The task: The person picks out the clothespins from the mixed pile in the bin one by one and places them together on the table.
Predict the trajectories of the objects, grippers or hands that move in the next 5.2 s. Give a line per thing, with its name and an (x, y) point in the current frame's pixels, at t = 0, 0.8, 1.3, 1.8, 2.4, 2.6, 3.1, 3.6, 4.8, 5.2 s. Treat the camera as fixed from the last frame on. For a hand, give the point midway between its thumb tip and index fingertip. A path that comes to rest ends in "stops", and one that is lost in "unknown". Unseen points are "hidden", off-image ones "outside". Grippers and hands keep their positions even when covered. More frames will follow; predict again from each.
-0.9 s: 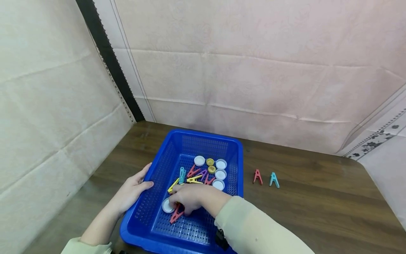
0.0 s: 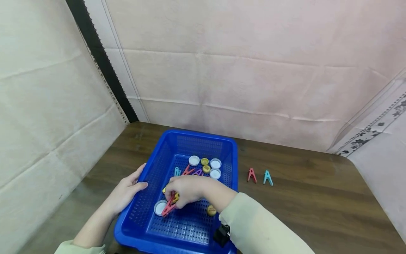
red clothespin: (169, 207) (184, 183) (203, 172) (236, 165) (266, 166) (274, 165) (287, 167) (288, 175) (284, 180) (284, 181)
right hand: (172, 205) (185, 183) (207, 173) (239, 167) (267, 169) (275, 169) (286, 171) (287, 179) (281, 183) (288, 177)

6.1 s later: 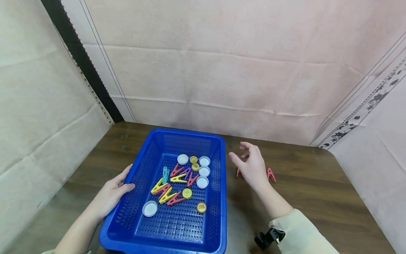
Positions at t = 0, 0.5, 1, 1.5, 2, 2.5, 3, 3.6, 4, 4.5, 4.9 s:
red clothespin: (176, 199) (176, 199) (176, 199) (176, 199) (176, 199) (174, 202) (172, 201) (170, 200) (167, 197) (175, 182) (192, 170)
right hand: (234, 149) (190, 163) (172, 178) (167, 190) (169, 197) (175, 202) (173, 201) (171, 202) (168, 198) (175, 184) (194, 172)

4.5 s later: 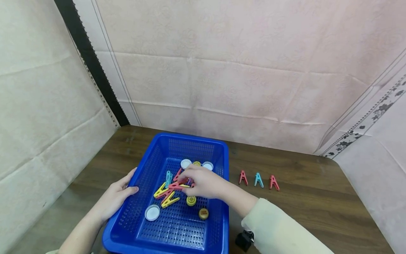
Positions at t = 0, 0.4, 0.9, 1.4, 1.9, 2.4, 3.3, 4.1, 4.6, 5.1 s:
red clothespin: (178, 185) (196, 174) (229, 164) (256, 161) (281, 164) (289, 173) (290, 184) stops
right hand: (179, 187) (198, 176) (230, 167) (258, 165) (280, 169) (288, 177) (289, 186) (291, 185) (289, 176) (275, 167)

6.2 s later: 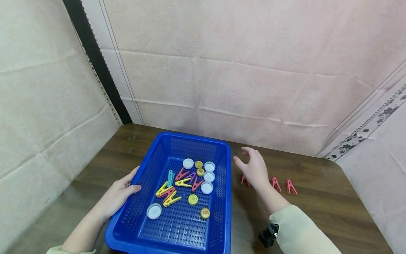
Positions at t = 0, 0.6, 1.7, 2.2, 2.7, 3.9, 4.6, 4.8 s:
right hand: (236, 153) (210, 158) (182, 182) (180, 186) (178, 181) (167, 174) (172, 194) (172, 196)

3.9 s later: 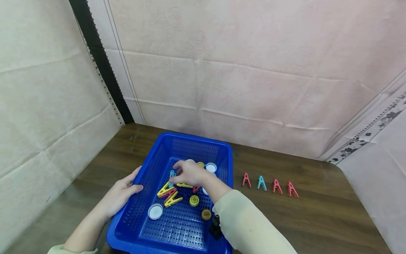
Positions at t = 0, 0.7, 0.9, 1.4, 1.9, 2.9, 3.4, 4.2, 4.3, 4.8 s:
yellow clothespin: (173, 200) (173, 200) (173, 200) (173, 201) (172, 200) (172, 199) (172, 193) (187, 179) (188, 176) (193, 168)
right hand: (169, 174) (174, 195) (174, 196) (173, 198) (173, 197) (172, 196) (173, 192) (188, 179) (189, 177) (194, 168)

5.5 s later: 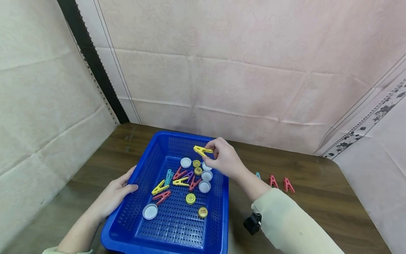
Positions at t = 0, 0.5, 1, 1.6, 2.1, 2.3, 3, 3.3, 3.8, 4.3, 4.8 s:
yellow clothespin: (202, 151) (219, 148) (236, 150) (245, 164) (246, 178) (246, 181) (245, 192) stops
right hand: (204, 155) (219, 152) (236, 156) (244, 170) (245, 183) (245, 186) (243, 197) (241, 198) (240, 198) (243, 192) (242, 182)

